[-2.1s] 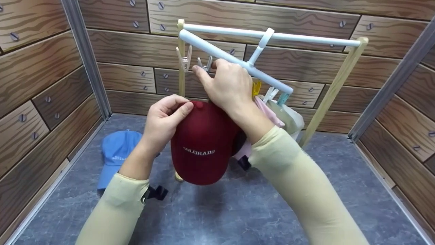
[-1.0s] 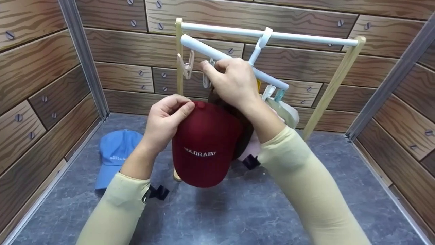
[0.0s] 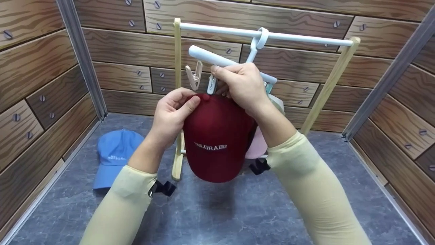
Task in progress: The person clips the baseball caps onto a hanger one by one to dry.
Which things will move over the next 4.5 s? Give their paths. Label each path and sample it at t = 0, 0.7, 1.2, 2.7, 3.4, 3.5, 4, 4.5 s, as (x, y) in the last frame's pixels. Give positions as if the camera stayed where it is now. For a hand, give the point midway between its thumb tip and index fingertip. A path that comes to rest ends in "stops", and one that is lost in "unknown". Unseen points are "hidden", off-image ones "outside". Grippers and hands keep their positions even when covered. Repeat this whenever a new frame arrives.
dark red baseball cap: (216, 137) (220, 137) (221, 139) (221, 135) (226, 136) (226, 136) (234, 138) (238, 139)
pale blue clip hanger: (249, 64) (249, 65) (249, 65) (249, 69) (250, 71) (250, 71) (252, 75) (254, 77)
left hand: (207, 104) (211, 103) (213, 102) (211, 99) (210, 107) (210, 109) (212, 123) (219, 134)
right hand: (219, 82) (221, 83) (224, 84) (224, 88) (233, 99) (236, 102) (250, 116) (264, 125)

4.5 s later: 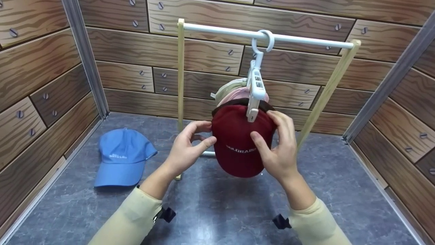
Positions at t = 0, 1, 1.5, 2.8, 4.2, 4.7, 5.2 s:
dark red baseball cap: (239, 140) (226, 134) (214, 124) stops
blue baseball cap: (124, 156) (124, 156) (124, 156) (124, 156) (129, 154) (132, 155) (136, 159)
pale blue clip hanger: (256, 78) (252, 72) (250, 70) stops
left hand: (220, 134) (203, 137) (188, 134) (159, 128) (129, 135) (132, 137) (138, 139)
right hand: (265, 126) (251, 142) (229, 152) (175, 166) (159, 163) (159, 161) (161, 158)

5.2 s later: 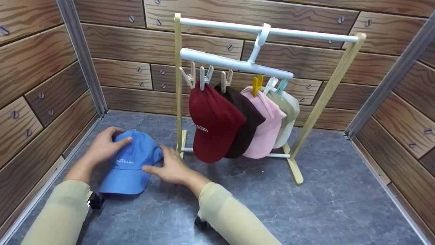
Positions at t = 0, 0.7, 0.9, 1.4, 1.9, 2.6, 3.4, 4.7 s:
blue baseball cap: (132, 162) (137, 171) (138, 172) (139, 176) (142, 179) (147, 184) (154, 177) (171, 160)
left hand: (137, 137) (148, 143) (150, 142) (151, 145) (152, 147) (155, 147) (159, 141) (171, 121)
right hand: (161, 157) (164, 155) (166, 153) (162, 155) (164, 153) (167, 152) (166, 146) (179, 129)

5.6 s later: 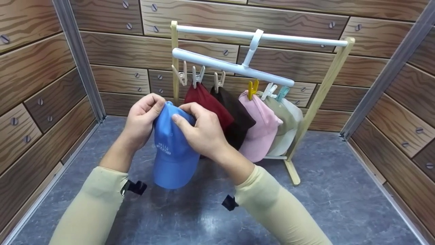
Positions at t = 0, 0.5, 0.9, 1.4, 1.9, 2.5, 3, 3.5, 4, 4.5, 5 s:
blue baseball cap: (174, 146) (179, 141) (179, 134) (181, 135) (181, 137) (182, 137) (182, 137) (184, 136) stops
left hand: (174, 108) (177, 101) (178, 94) (180, 95) (178, 98) (178, 99) (178, 100) (180, 98) (181, 97) stops
right hand: (184, 117) (187, 110) (187, 103) (188, 89) (188, 82) (187, 79) (188, 78) (191, 81) (191, 82) (192, 84) (192, 86)

